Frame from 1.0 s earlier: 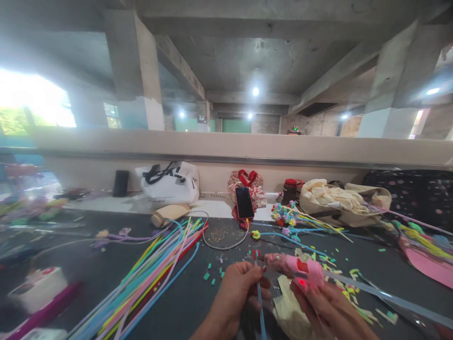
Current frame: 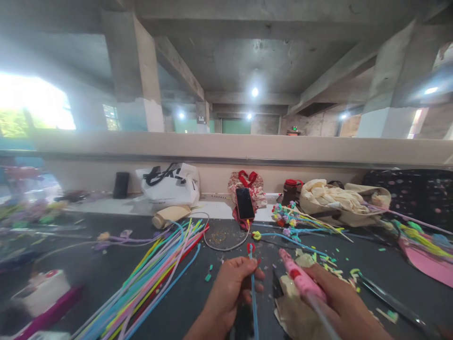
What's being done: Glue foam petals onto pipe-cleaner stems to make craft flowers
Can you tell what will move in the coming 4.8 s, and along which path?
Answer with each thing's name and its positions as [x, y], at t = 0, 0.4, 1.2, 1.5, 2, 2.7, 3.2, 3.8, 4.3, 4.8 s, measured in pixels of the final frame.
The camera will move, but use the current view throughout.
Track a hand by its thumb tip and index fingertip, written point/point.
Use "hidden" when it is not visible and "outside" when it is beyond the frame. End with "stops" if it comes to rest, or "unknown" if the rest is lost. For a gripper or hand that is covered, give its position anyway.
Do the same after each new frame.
pink hot glue gun: [303, 281] [301, 306] [304, 312] stops
blue pipe-cleaner stem with red petals: [253, 293] [260, 305] [261, 312] [262, 319] [258, 329] [257, 333] [257, 334] [256, 334] [259, 319] [269, 313]
small red foam petal: hidden hidden [282, 278] [287, 283] [283, 297] [282, 301] [282, 302] [282, 301] [285, 291] [288, 289]
left hand: [258, 261]/[258, 270] [272, 279]/[273, 294] [277, 284]/[278, 299] [279, 302]/[279, 320] [277, 312]/[279, 330] [275, 315]/[274, 332] [275, 314]/[274, 331] [275, 314]/[279, 333] [281, 299]/[282, 314] [287, 292]/[281, 311]
right hand: [307, 295]/[299, 285] [303, 295]/[295, 293] [290, 284]/[290, 291] [293, 282]/[297, 290] [291, 293]/[294, 302] [290, 297]/[293, 308] [288, 299]/[293, 310] [293, 309]/[289, 312] [299, 276]/[296, 281] [301, 299]/[290, 283]

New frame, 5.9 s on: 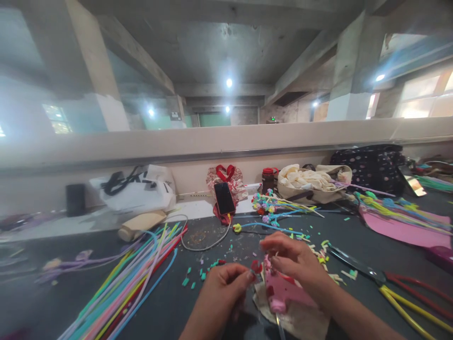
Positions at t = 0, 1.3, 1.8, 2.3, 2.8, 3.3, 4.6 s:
blue pipe-cleaner stem with red petals: [239, 302] [252, 310] [251, 304] [247, 294] [238, 287] [248, 280] [246, 286]
small red foam petal: [258, 268] [264, 283] [261, 277] [254, 261] [240, 250] [237, 248] [233, 262]
left hand: [255, 269]/[254, 288] [257, 286]/[258, 312] [255, 280]/[258, 302] [254, 270]/[252, 284] [243, 261]/[246, 257] [233, 259]/[231, 241] [239, 266]/[238, 254]
right hand: [270, 263]/[260, 252] [265, 300]/[258, 289] [270, 288]/[252, 267] [262, 263]/[258, 269] [236, 286]/[231, 290] [242, 276]/[244, 296] [243, 288]/[244, 306]

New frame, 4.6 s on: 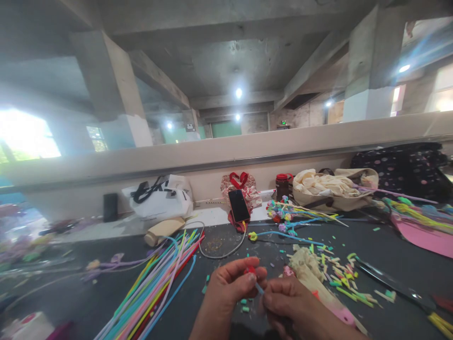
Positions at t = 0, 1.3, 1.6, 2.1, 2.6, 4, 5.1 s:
blue pipe-cleaner stem with red petals: [266, 297] [273, 280] [268, 285] [245, 294] [203, 323] outside [183, 338]
small red foam petal: [251, 271] [256, 251] [252, 261] hidden hidden hidden hidden
left hand: [258, 276]/[256, 263] [261, 272]/[260, 270] [261, 271]/[261, 273] [240, 258]/[242, 264] [222, 267]/[222, 273] [211, 263]/[214, 269] [213, 264]/[215, 270]
right hand: [263, 300]/[265, 319] [264, 273]/[268, 290] [259, 281]/[263, 299] [262, 292]/[259, 300] [275, 294]/[286, 308] [243, 279]/[245, 288] [233, 276]/[238, 285]

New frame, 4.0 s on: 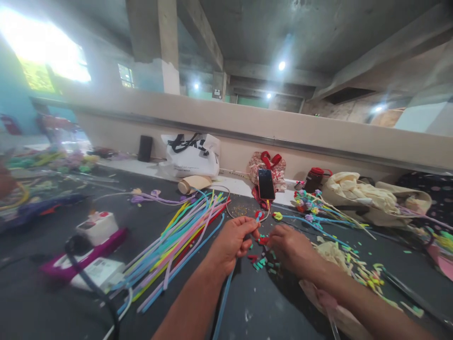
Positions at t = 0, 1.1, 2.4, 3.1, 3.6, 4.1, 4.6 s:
blue pipe-cleaner stem with red petals: [231, 274] [233, 272] [239, 270] [264, 267] [265, 267] [266, 265] [269, 271]
small red foam petal: hidden [263, 240] hidden [284, 243] [285, 245] [284, 245] [287, 249]
left hand: [260, 223]/[260, 229] [262, 224]/[261, 230] [269, 229]/[265, 237] [284, 242]/[278, 246] [284, 243]/[278, 244] [285, 244]/[279, 246] [290, 250]/[285, 252]
right hand: [274, 247]/[273, 254] [266, 241]/[268, 249] [279, 247]/[276, 251] [285, 250]/[287, 249] [286, 250]/[284, 254] [285, 247]/[287, 253] [289, 251]/[287, 254]

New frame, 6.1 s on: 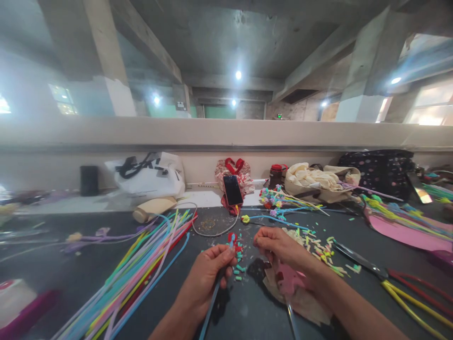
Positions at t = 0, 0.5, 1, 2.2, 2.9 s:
right hand: [256, 244]/[256, 248] [254, 249]/[255, 254] [258, 240]/[264, 252] [263, 231]/[262, 237] [300, 283]/[297, 275]

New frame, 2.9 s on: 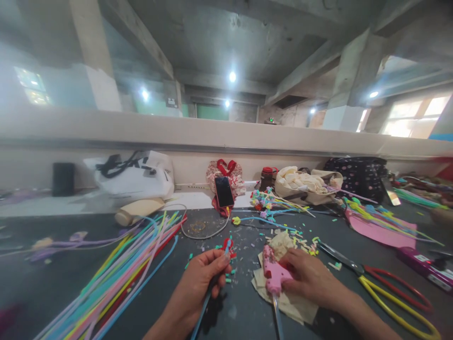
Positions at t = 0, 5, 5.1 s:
blue pipe-cleaner stem with red petals: [210, 289] [220, 266] [218, 266]
left hand: [231, 254]/[228, 265] [235, 237]/[233, 243] [231, 233]/[230, 239]

